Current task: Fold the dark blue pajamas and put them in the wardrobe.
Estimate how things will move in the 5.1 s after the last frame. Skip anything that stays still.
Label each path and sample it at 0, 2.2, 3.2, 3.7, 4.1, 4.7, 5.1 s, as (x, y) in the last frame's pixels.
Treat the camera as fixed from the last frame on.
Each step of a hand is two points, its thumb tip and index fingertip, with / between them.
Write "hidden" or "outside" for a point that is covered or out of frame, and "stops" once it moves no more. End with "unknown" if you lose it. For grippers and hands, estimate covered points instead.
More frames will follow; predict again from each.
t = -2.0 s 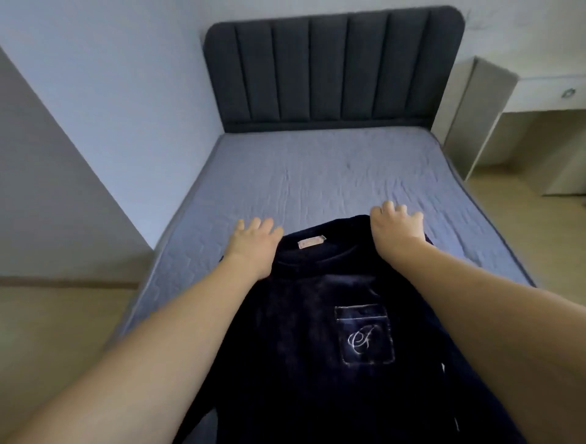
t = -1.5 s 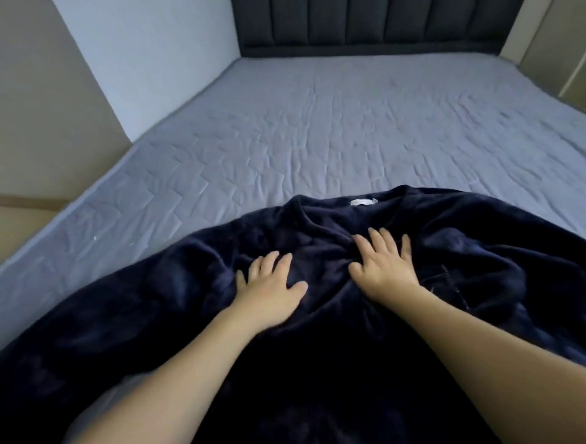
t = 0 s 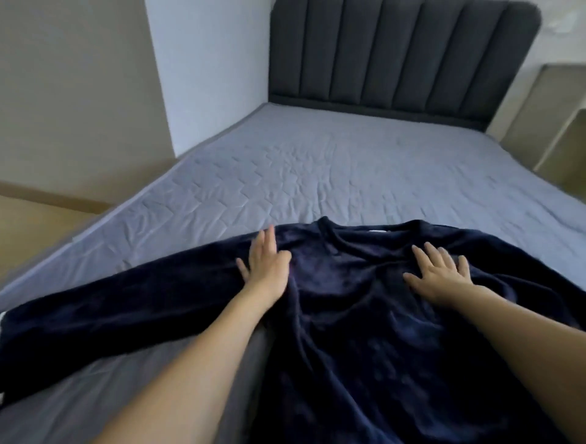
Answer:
dark blue pajama top: (385, 348) (379, 284) (393, 362) (429, 393) (446, 403) (396, 389) (396, 389)
left hand: (282, 251)/(268, 226) (576, 263)/(536, 247) (322, 399)/(269, 388) outside outside (315, 402)/(264, 378) (263, 359)/(244, 357)
right hand: (403, 271)/(414, 245) outside outside outside outside outside/(484, 399) (370, 336)/(381, 304)

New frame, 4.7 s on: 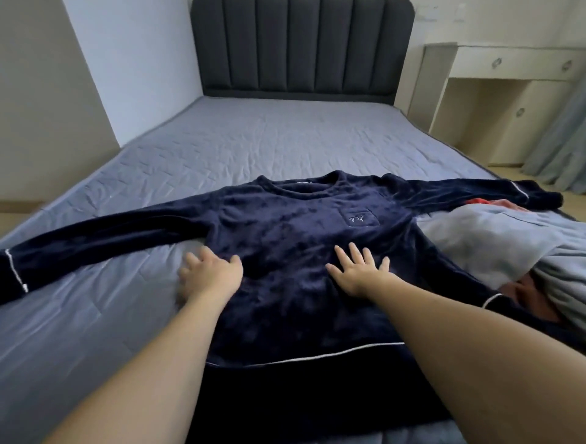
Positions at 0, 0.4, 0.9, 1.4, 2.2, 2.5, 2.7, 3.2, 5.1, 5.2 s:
dark blue pajama top: (307, 270) (307, 270) (307, 270) (310, 262) (328, 260) (327, 266) (316, 271) (293, 277) hidden hidden
left hand: (236, 258)/(205, 259) (204, 250)/(193, 257) (281, 206)/(262, 199) (267, 188)/(260, 188) (300, 191)/(291, 186) (306, 205)/(293, 197) (278, 206)/(258, 199) (155, 238)/(137, 231) (391, 203)/(384, 189) (419, 200)/(414, 187)
right hand: (328, 263)/(339, 245) (275, 229)/(286, 214) (317, 203)/(328, 188) (337, 186)/(341, 182) (340, 182)/(347, 176) (349, 204)/(370, 196) (348, 205)/(368, 197) (210, 223)/(217, 213) unknown

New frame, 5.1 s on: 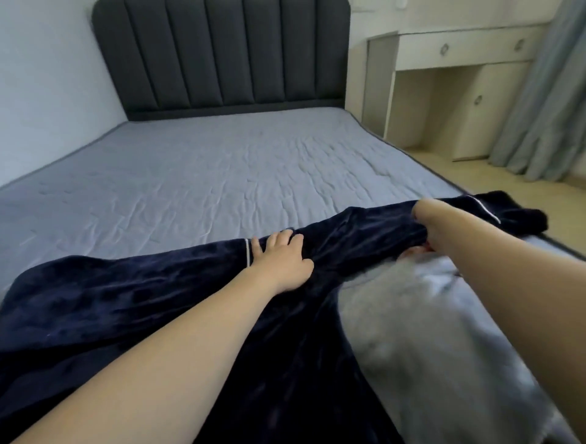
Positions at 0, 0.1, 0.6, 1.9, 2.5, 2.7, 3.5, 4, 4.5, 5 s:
dark blue pajama top: hidden hidden (261, 332) (213, 372) (234, 383) (234, 383) (234, 383) (208, 379) (221, 349) (230, 349)
left hand: (306, 260)/(301, 235) (348, 251)/(343, 226) (358, 236)/(364, 242) (56, 268)/(50, 233) (132, 300)/(126, 267) (136, 300)/(127, 268) outside outside outside (6, 426)/outside

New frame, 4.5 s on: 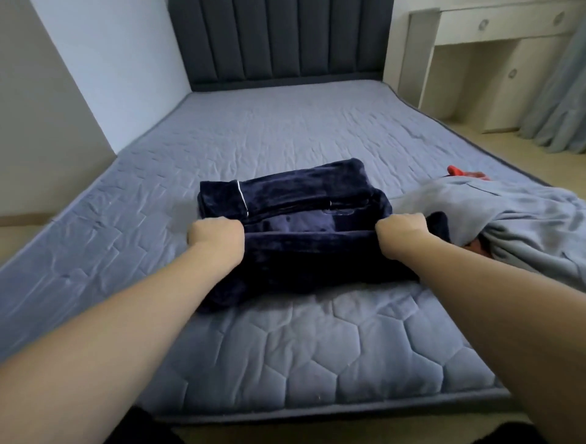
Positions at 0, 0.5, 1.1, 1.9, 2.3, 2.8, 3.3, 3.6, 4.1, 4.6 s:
dark blue pajama top: (307, 240) (305, 248) (310, 252) (309, 251) (299, 248) (307, 246) (314, 239) (321, 240) (298, 231) (272, 223)
left hand: (222, 243)/(226, 236) (235, 238)/(223, 245) (250, 198)/(242, 200) (272, 169)/(272, 177) (273, 157)/(264, 163) (288, 196)/(283, 184) (224, 179)/(208, 185) (225, 182)/(225, 196) (197, 205)/(193, 215) (127, 304)/(139, 240)
right hand: (387, 236)/(383, 233) (372, 195)/(372, 198) (339, 177)/(345, 180) (334, 166)/(339, 174) (341, 168)/(342, 174) (332, 165)/(339, 165) (291, 197)/(301, 182) (293, 198)/(303, 185) (230, 277)/(229, 243) (208, 239)/(201, 239)

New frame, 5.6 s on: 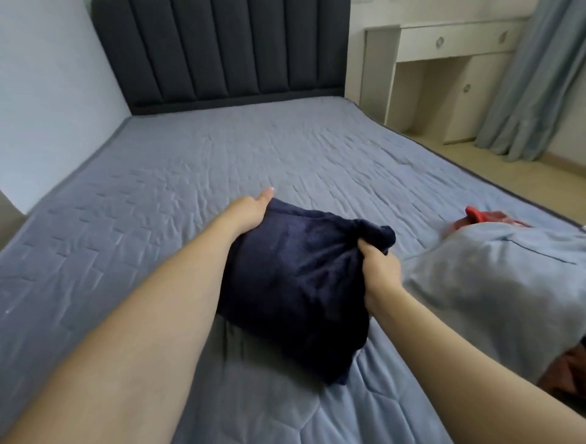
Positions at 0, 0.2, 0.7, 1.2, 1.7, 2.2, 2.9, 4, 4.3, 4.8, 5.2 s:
dark blue pajama top: (298, 279) (310, 284) (313, 290) (314, 292) (286, 264) hidden hidden hidden hidden hidden hidden
left hand: (271, 185)/(257, 207) (299, 230)/(292, 244) (297, 217)/(270, 222) (305, 229)/(277, 235) (220, 187)/(214, 211) unknown
right hand: (357, 235)/(354, 245) (372, 258)/(369, 267) (370, 266)/(378, 296) (357, 257)/(363, 276) (333, 175)/(325, 198) unknown

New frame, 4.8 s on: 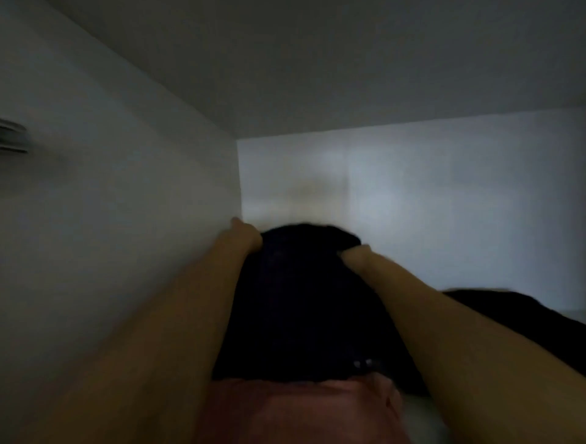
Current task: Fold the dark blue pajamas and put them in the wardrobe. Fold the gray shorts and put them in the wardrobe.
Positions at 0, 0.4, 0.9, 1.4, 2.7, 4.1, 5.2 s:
dark blue pajama top: (307, 307) (313, 330) (311, 319) (311, 319) hidden hidden hidden
left hand: (255, 233)/(242, 225) (292, 268)/(281, 269) (293, 237)/(287, 244) outside unknown

